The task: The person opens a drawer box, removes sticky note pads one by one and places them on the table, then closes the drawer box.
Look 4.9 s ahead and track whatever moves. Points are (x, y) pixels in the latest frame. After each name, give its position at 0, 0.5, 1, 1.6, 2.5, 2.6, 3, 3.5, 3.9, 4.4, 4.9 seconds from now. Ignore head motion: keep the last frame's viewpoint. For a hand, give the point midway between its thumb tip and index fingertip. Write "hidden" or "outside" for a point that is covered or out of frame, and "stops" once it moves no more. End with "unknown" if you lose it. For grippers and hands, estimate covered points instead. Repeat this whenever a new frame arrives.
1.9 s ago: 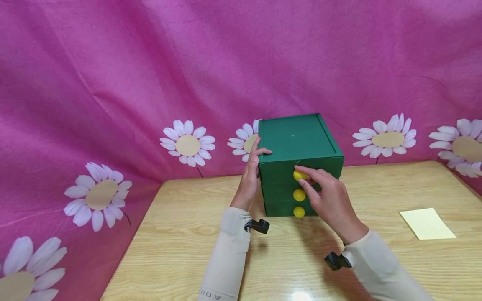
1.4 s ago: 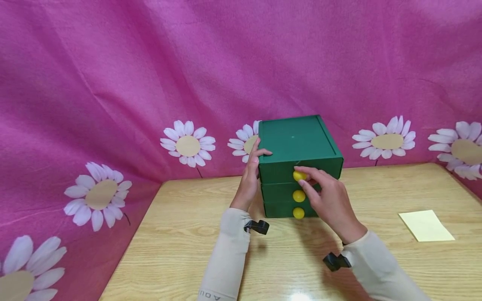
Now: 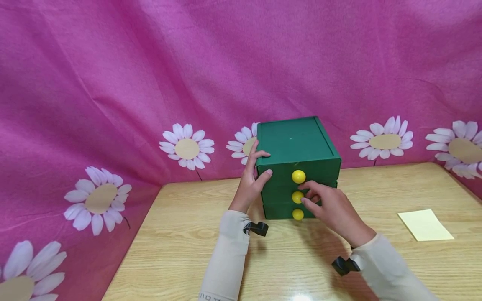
green drawer with yellow knob: (292, 195) (292, 195) (291, 196) (291, 198) (293, 199) (293, 199) (294, 201) (296, 202) (297, 203) (298, 204) (298, 207)
right hand: (300, 194) (296, 199) (296, 199) (296, 202) (298, 209) (299, 210) (299, 212) (300, 215) (300, 217) (300, 219) (302, 222)

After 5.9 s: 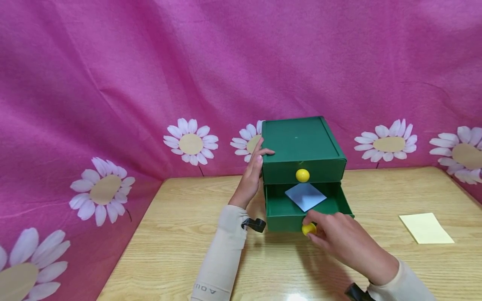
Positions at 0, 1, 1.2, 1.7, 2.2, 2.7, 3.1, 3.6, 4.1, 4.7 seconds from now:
right hand: (306, 230) (308, 239) (308, 241) (309, 244) (309, 250) (310, 254) (310, 254) (313, 243) (316, 223) (313, 214)

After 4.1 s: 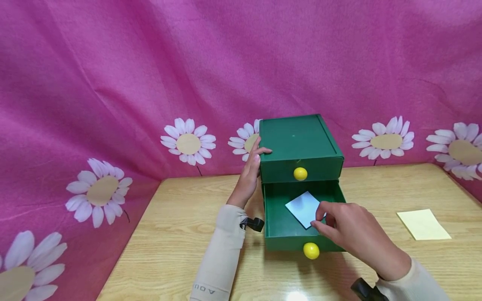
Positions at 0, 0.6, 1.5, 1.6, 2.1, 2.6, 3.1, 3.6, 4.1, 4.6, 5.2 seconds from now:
blue sticky note pad: (306, 209) (306, 209) (303, 209) (304, 209) (301, 208) (301, 208) (302, 208) (302, 206) (298, 203) (298, 201) (312, 202)
right hand: (314, 221) (311, 212) (305, 214) (305, 215) (304, 214) (306, 214) (305, 213) (305, 210) (306, 206) (305, 205) (317, 206)

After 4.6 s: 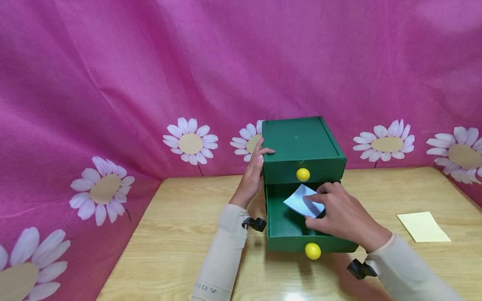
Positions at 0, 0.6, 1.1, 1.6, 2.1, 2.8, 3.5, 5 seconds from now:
blue sticky note pad: (304, 201) (318, 201) (340, 202) (356, 202) (369, 198) (372, 198) (379, 203) (382, 216)
right hand: (307, 206) (319, 207) (339, 208) (355, 206) (365, 200) (366, 200) (374, 204) (379, 216)

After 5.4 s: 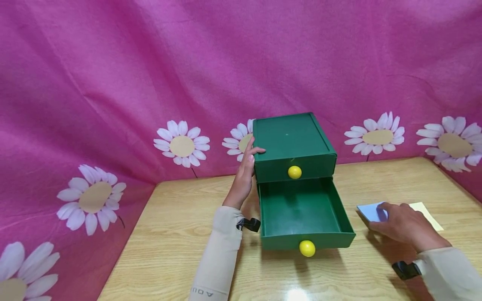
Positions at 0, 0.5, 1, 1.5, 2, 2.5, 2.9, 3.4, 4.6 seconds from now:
blue sticky note pad: (376, 213) (376, 216) (375, 219) (376, 220) (378, 219) (382, 218) (385, 216) (388, 214) (388, 213)
right hand: (372, 215) (373, 218) (371, 221) (372, 223) (375, 221) (379, 219) (381, 219) (384, 218) (383, 215)

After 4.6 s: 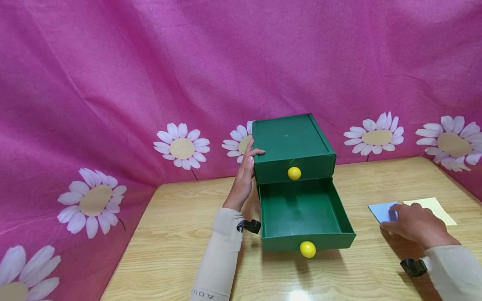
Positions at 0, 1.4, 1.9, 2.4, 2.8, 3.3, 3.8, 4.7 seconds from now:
right hand: (384, 215) (355, 202) (351, 201) (340, 214) (333, 223) (319, 241) (309, 256) (305, 256)

